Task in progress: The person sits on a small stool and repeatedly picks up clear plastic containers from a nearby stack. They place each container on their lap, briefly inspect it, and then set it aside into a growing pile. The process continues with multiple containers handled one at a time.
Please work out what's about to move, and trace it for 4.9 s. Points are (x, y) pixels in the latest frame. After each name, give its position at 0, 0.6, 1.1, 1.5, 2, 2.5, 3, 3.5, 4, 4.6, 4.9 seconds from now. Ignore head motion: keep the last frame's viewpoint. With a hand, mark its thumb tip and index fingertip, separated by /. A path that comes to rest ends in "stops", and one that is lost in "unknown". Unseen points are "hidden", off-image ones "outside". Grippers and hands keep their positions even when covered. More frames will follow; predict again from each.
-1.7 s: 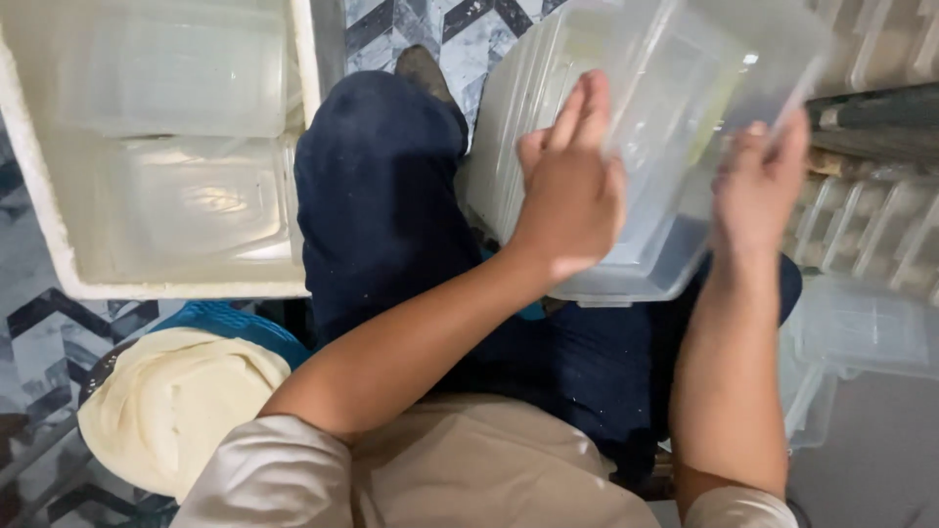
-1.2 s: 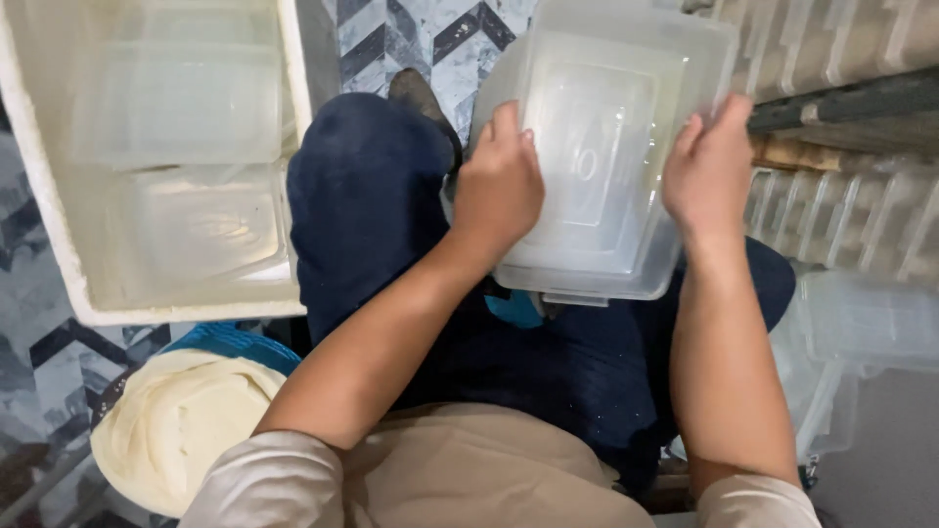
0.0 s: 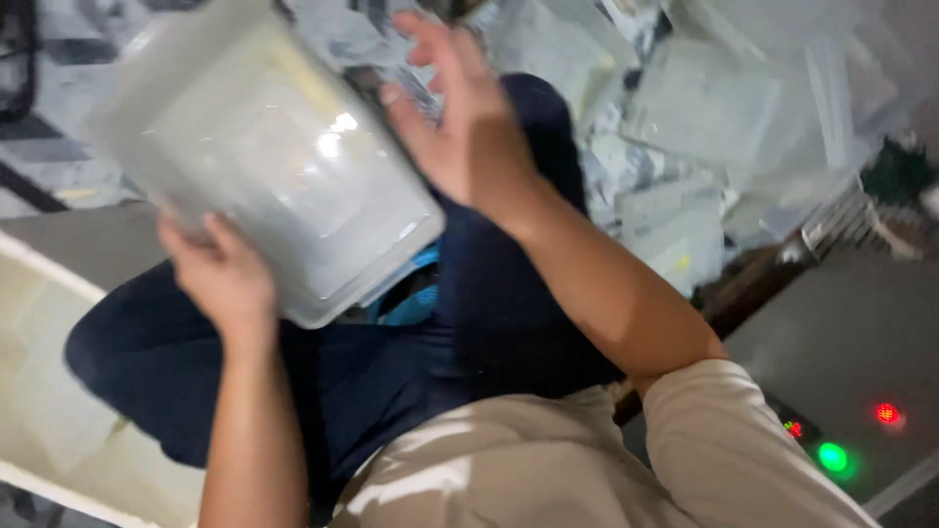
clear plastic container: (271, 161) (234, 216) (218, 235) (224, 211) hidden hidden hidden hidden hidden (219, 182) (0, 422)
clear plastic container: (555, 51) (567, 85) (567, 57) (654, 74) (95, 250) (90, 223) (81, 230) (83, 236) (82, 264) (239, 168) (368, 220)
left hand: (208, 217)/(164, 198) (219, 228)/(171, 204) (199, 254)/(143, 235) (166, 263)/(76, 229) (66, 297)/outside (90, 280)/(20, 248) (91, 282)/(11, 251) (94, 284)/(8, 253) (18, 279)/(46, 224) (49, 293)/(31, 284) outside
right hand: (403, 85)/(418, 21) (551, 118)/(531, 123) (548, 120)/(539, 116) (738, 90)/(717, 66) (184, 90)/(154, 37) (167, 86)/(157, 40) (169, 88)/(181, 56) (182, 96)/(195, 74) (199, 114)/(194, 75) (355, 23)/outside (338, 36)/(331, 26)

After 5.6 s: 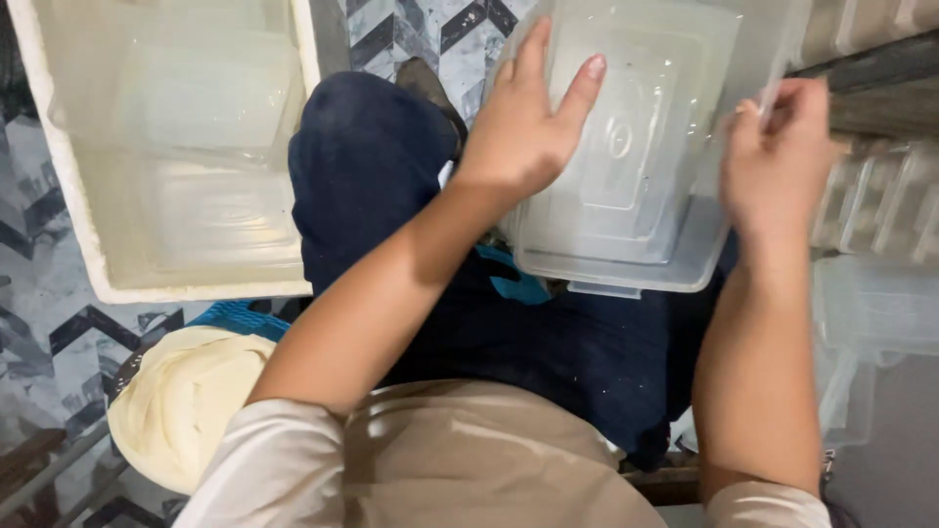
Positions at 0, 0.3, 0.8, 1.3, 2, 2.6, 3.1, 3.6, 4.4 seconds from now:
clear plastic container: (183, 85) (183, 85) (183, 85) (183, 85) (346, 48) (632, 150) (631, 159) (622, 152) (612, 152)
clear plastic container: (646, 139) (651, 129) (656, 131) (623, 135) (623, 135) hidden hidden hidden hidden
left hand: (571, 74)/(530, 13) (560, 77)/(544, 9) (561, 76)/(537, 5) (166, 53)/(125, 72) (232, 35)/(214, 28) (562, 74)/(525, 85) (550, 66)/(533, 92) (542, 79)/(527, 101) (537, 76)/(521, 96)
right hand: (749, 111)/(765, 106) (727, 113)/(749, 107) (727, 113)/(752, 100) (801, 212)/(804, 194) (808, 134)/(834, 95) (727, 184)/(744, 167) (734, 168)/(755, 168) (730, 173)/(757, 167) (719, 173)/(745, 172)

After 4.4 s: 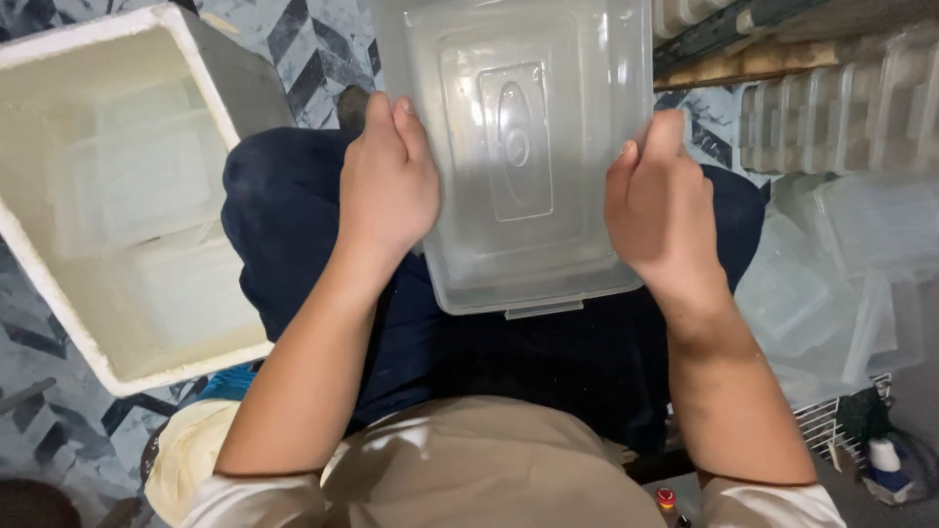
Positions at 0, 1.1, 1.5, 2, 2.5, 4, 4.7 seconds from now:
clear plastic container: (521, 150) (540, 137) (505, 165) (389, 173) (490, 126) hidden hidden
clear plastic container: hidden (820, 335) (820, 335) (747, 353) (770, 325) (579, 84) (562, 95)
left hand: (407, 105)/(405, 124) (475, 207)/(447, 163) (477, 218)/(461, 169) (381, 213)/(360, 150) (438, 209)/(402, 146) (432, 97)/(402, 5) (415, 115)/(401, 23)
right hand: (628, 147)/(653, 139) (651, 167)/(674, 152) (799, 285)/(801, 276) (697, 335)/(692, 329) (720, 384)/(711, 366) (698, 137)/(733, 82) (684, 155)/(718, 78)

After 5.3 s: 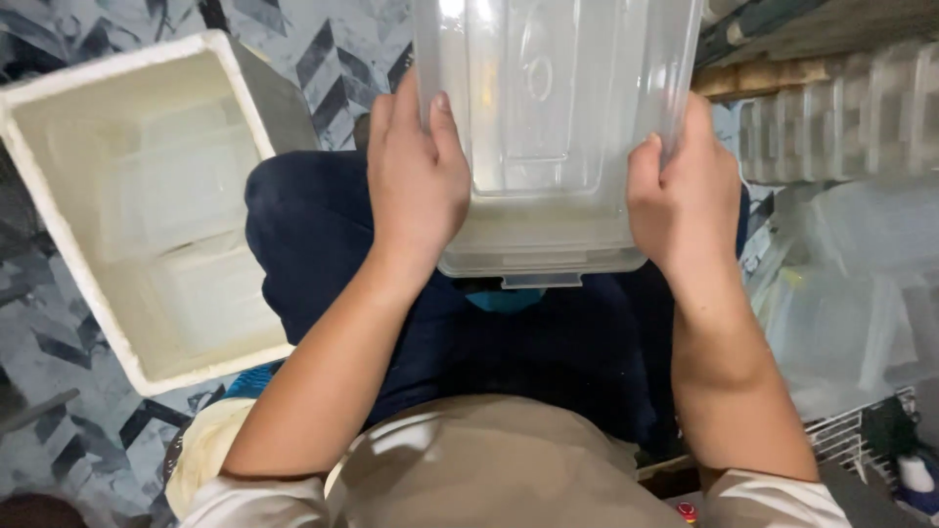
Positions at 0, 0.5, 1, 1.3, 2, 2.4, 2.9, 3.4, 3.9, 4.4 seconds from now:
stack of nested clear containers: (543, 176) (543, 176) (543, 176) (543, 176) (550, 62) outside hidden hidden hidden hidden
clear plastic container: (550, 103) (585, 120) (551, 120) (547, 134) (554, 31) outside hidden hidden hidden hidden
clear plastic container: (737, 418) (737, 418) (737, 418) (737, 418) (737, 418) (737, 418) (737, 418) (737, 418) (737, 418) (675, 398)
left hand: (437, 96)/(425, 49) (441, 90)/(413, 63) (433, 106)/(382, 26) (446, 124)/(405, 49) (440, 190)/(426, 134) (404, 82)/(400, 64) (443, 93)/(444, 100) (511, 134)/(510, 117) (443, 114)/(425, 108) (437, 131)/(426, 130)
right hand: (648, 133)/(665, 86) (705, 111)/(782, 12) (652, 117)/(706, 11) (647, 134)/(696, 40) (623, 202)/(574, 165) outside outside (771, 183)/(768, 165) (663, 403)/(656, 401) (632, 361)/(642, 358)

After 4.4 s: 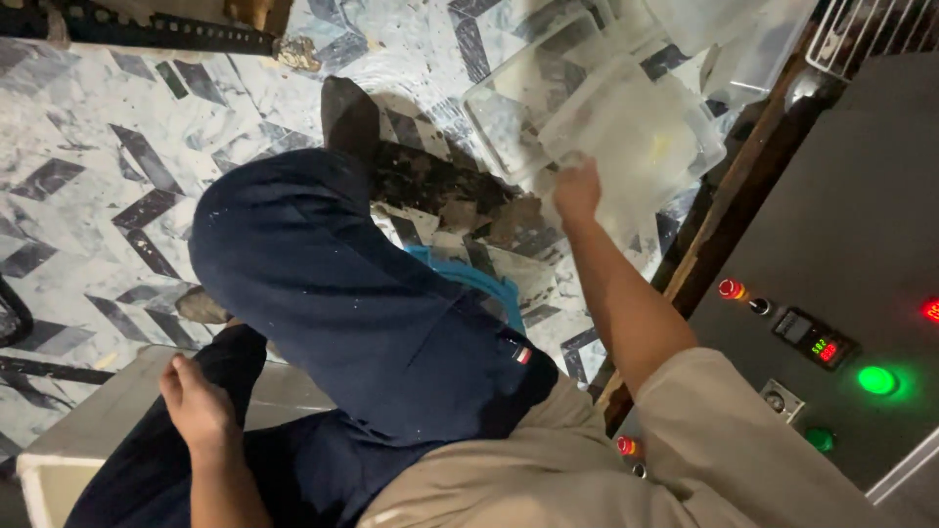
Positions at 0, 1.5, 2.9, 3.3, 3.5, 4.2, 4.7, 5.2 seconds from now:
clear plastic container: (631, 147) (195, 330) hidden hidden hidden hidden hidden hidden
clear plastic container: hidden outside (256, 265) (260, 267) (259, 275) (223, 251) stops
clear plastic container: (528, 91) (528, 91) (528, 91) (528, 91) (528, 91) (528, 91) (487, 110) (30, 445)
left hand: (179, 359)/(188, 353) (144, 382)/(140, 377) (212, 329)/(230, 330) (219, 328)/(230, 330) (228, 324)/(219, 330) (193, 311)/(178, 309) (142, 356)/(128, 351) outside
right hand: (567, 170)/(573, 153) (600, 115)/(597, 80) (228, 254)/(233, 242) (238, 256)/(239, 234) (235, 268)/(236, 242) (552, 158)/(550, 169) (511, 162)/(506, 159) unknown

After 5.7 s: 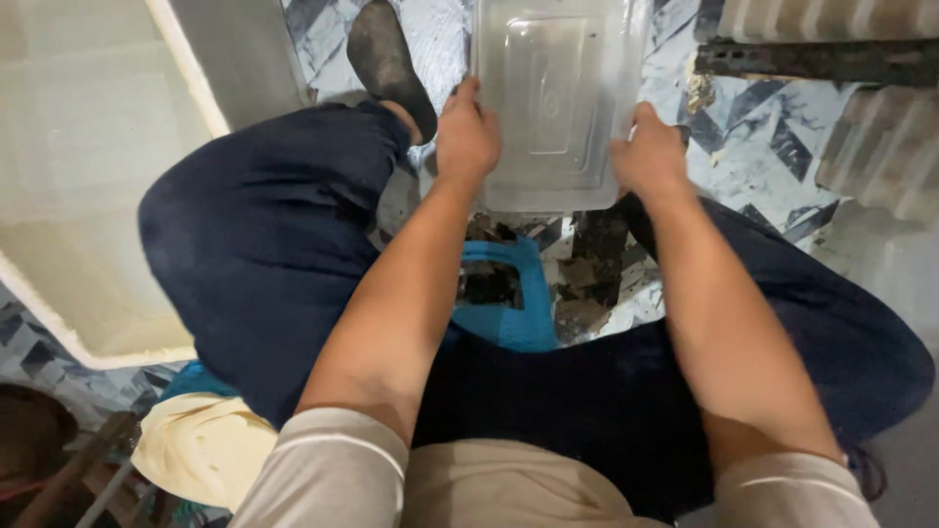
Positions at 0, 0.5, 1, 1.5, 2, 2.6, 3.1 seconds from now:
clear plastic container: (555, 95) (533, 98) (519, 75) stops
clear plastic container: hidden hidden hidden outside outside outside (767, 194)
left hand: (489, 109)/(474, 77) (476, 113)/(464, 80) (485, 117)/(453, 76) (491, 88)/(477, 49) (468, 105)/(443, 61) outside (561, 243)/(562, 127)
right hand: (614, 143)/(634, 124) (582, 138)/(595, 120) (600, 146)/(627, 137) (937, 310)/(935, 306) (890, 359)/(895, 360) (883, 469)/(894, 450) (818, 239)/(846, 216)

